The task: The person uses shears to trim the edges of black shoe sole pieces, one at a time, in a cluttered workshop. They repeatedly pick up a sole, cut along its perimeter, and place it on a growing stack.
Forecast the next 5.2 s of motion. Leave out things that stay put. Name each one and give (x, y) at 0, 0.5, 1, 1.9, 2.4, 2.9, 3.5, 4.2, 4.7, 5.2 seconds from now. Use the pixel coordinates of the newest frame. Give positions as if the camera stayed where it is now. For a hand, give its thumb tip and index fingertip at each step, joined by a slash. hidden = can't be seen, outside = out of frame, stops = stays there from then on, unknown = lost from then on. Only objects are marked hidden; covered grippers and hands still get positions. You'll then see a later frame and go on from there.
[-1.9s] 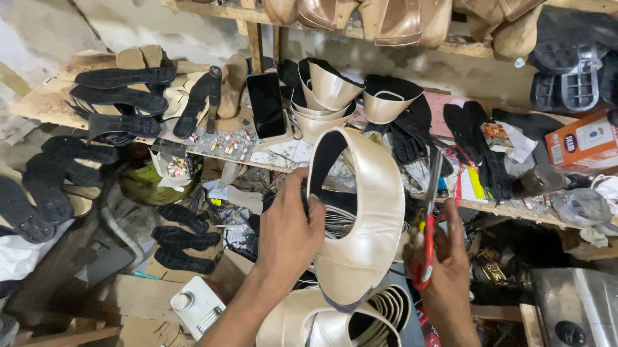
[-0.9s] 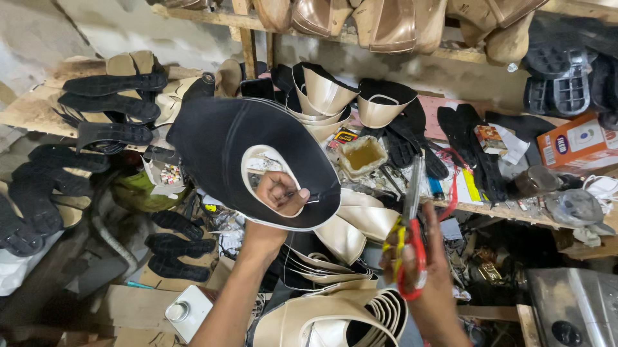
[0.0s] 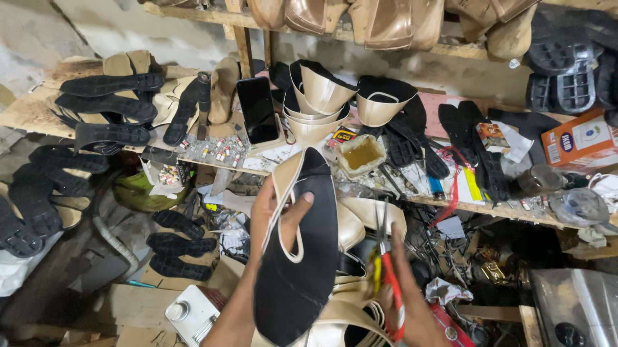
scissors with red and yellow handles: (384, 258) (368, 267) (374, 265) (379, 262) (381, 263) (377, 263) (374, 263) (387, 262) (402, 264) (474, 220)
beige shoe upper with black lining: (297, 246) (335, 248) (342, 251) (343, 254) (338, 251) (326, 221) (315, 218) (324, 205) (340, 208) (450, 170)
left hand: (311, 199)/(295, 170) (338, 212)/(326, 170) (347, 219)/(340, 178) (350, 230)/(345, 191) (348, 229)/(345, 198) (344, 230)/(337, 191) (346, 243)/(344, 206) (362, 276)/(367, 228) (362, 259)/(372, 237) (386, 242)/(389, 215)
right hand: (378, 284)/(395, 233) (369, 293)/(372, 234) (365, 292)/(382, 236) (364, 289)/(386, 230) (370, 278)/(393, 230) (359, 286)/(383, 228) (363, 285)/(389, 227) (380, 282)/(393, 226) (391, 256)/(411, 227) (455, 216)/(477, 191)

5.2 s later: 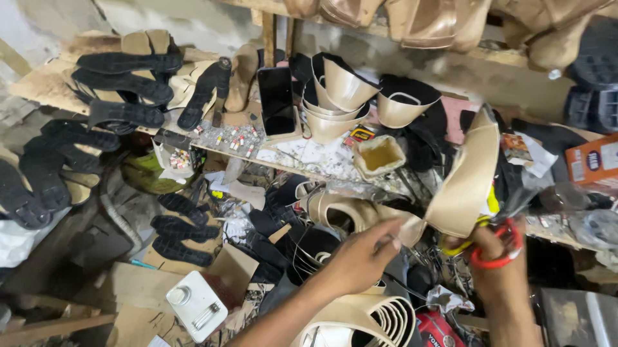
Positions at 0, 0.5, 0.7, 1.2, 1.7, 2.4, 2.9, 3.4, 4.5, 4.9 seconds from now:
scissors with red and yellow handles: (488, 231) (399, 246) (343, 274) (359, 284) (317, 227) (313, 254) (372, 306) (337, 268) (434, 232) (388, 254)
beige shoe upper with black lining: (468, 178) (447, 122) stops
beige shoe upper with black lining: (404, 226) (404, 226) (404, 226) (404, 226) (404, 226) (425, 243) (448, 295) (367, 195) (365, 226) (334, 251)
left hand: (396, 246)/(401, 219) (346, 270)/(346, 244) (342, 253)/(350, 253) (355, 261)/(362, 265) (302, 222)/(311, 217) (294, 229)/(307, 231) (409, 284)/(409, 271) (337, 227)/(334, 218) (335, 268)/(343, 243) (335, 229)/(330, 193)
right hand: (468, 226)/(493, 203) (391, 260)/(431, 212) (347, 301)/(381, 247) (422, 312)/(456, 280) (426, 289)/(471, 253) (444, 277)/(479, 261) (421, 302)/(431, 278) (371, 291)/(388, 257) (402, 249)/(453, 199) (385, 285)/(403, 225)

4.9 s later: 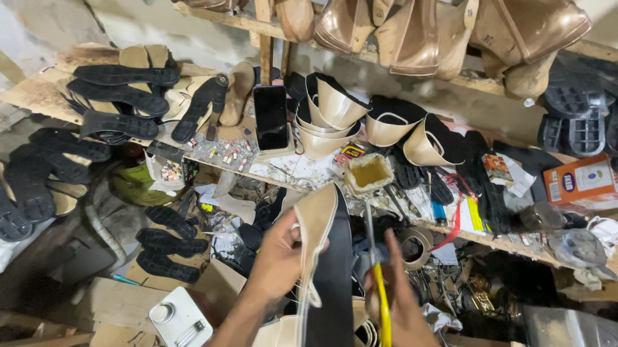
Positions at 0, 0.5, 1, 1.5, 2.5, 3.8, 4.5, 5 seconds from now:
scissors with red and yellow handles: (377, 270) (359, 284) (360, 273) (365, 268) (367, 269) (373, 270) (392, 265) (418, 267)
beige shoe upper with black lining: (323, 265) (328, 259) (331, 247) (334, 247) (313, 214) (308, 198) (334, 210) (381, 219)
left hand: (325, 244)/(321, 208) (327, 225)/(325, 192) (332, 224)/(329, 189) (344, 231)/(342, 194) (339, 228)/(339, 201) (344, 260)/(349, 218) (354, 278)/(365, 239) (323, 246)/(348, 234)
right hand: (374, 301)/(392, 241) (371, 310)/(362, 250) (362, 288)/(369, 251) (366, 279)/(370, 241) (364, 294)/(379, 242) (369, 279)/(382, 235) (389, 279)/(402, 236) (388, 266)/(409, 231)

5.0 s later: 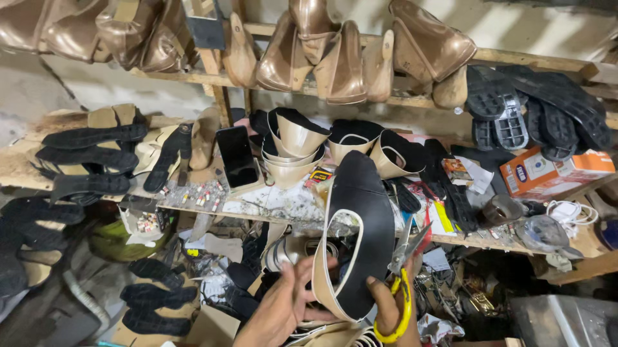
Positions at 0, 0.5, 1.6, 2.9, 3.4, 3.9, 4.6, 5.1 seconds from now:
scissors with red and yellow handles: (402, 278) (354, 288) (421, 293) (395, 308) (388, 304) (396, 288) (371, 276) (362, 319)
beige shoe upper with black lining: (355, 236) (311, 186) (344, 215) (355, 137) stops
beige shoe upper with black lining: hidden hidden hidden (297, 299) (309, 301) (317, 290) (344, 304) (324, 275)
left hand: (302, 272)/(329, 257) (307, 267)/(277, 218) (297, 254)/(305, 236) (309, 329)/(305, 326) (286, 289)/(284, 271) (279, 259)/(282, 257) (330, 294)/(326, 269) (311, 257)/(309, 216)
right hand: (372, 282)/(388, 243) (389, 262)/(343, 281) (434, 290)/(453, 269) (382, 319)/(411, 286) (377, 320)/(389, 290) (378, 297)/(423, 268) (352, 296)/(370, 255) (364, 331)/(353, 271)

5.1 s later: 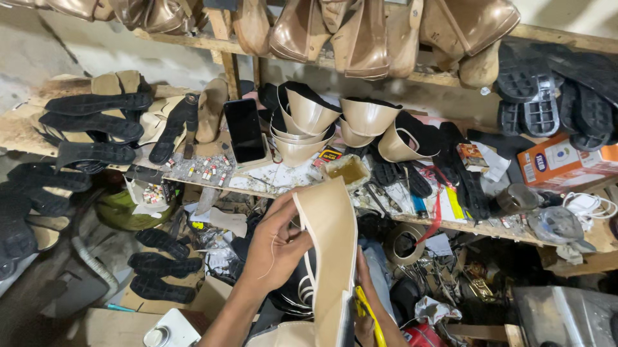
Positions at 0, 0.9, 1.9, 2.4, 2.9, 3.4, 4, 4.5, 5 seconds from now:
scissors with red and yellow handles: (363, 299) (359, 286) (365, 286) (358, 285) (362, 283) (369, 278) (381, 275) (437, 274) (371, 259)
beige shoe upper with black lining: (330, 255) (331, 260) (333, 267) (301, 201) (301, 214) (307, 206) (303, 210) (422, 194) (425, 108)
left hand: (318, 236)/(317, 196) (320, 248)/(321, 203) (332, 253)/(332, 217) (325, 249)/(319, 208) (331, 268)/(331, 220) (338, 275)/(336, 223) (342, 275)/(338, 229) (319, 268)/(328, 252) (323, 269)/(327, 252)
right hand: (365, 310)/(357, 252) (344, 317)/(358, 249) (364, 293)/(366, 243) (355, 296)/(369, 248) (354, 291)/(373, 244) (360, 289)/(373, 240) (382, 266)/(403, 232) (440, 255)/(422, 239) (358, 265)/(397, 222)

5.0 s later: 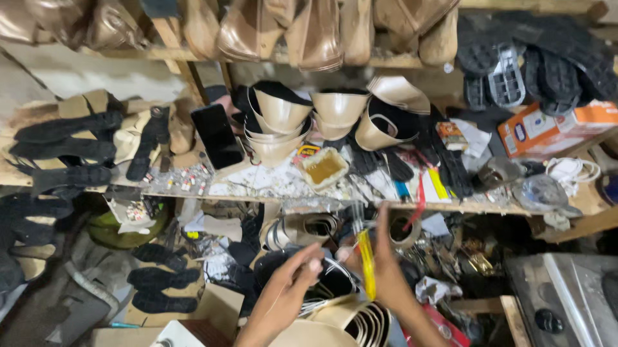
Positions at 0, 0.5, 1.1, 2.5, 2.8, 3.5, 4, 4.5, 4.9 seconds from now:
scissors with red and yellow handles: (363, 249) (334, 277) (333, 298) hidden hidden (359, 276) (364, 260) (423, 234) (424, 196)
beige shoe upper with black lining: (404, 229) (404, 229) (404, 229) hidden hidden (436, 318) (414, 297) (385, 269) (390, 262)
left hand: (314, 265)/(318, 247) (319, 252)/(326, 246) (317, 276)/(319, 278) unknown
right hand: (351, 257)/(385, 209) (359, 290)/(398, 240) (350, 328)/(363, 270) unknown

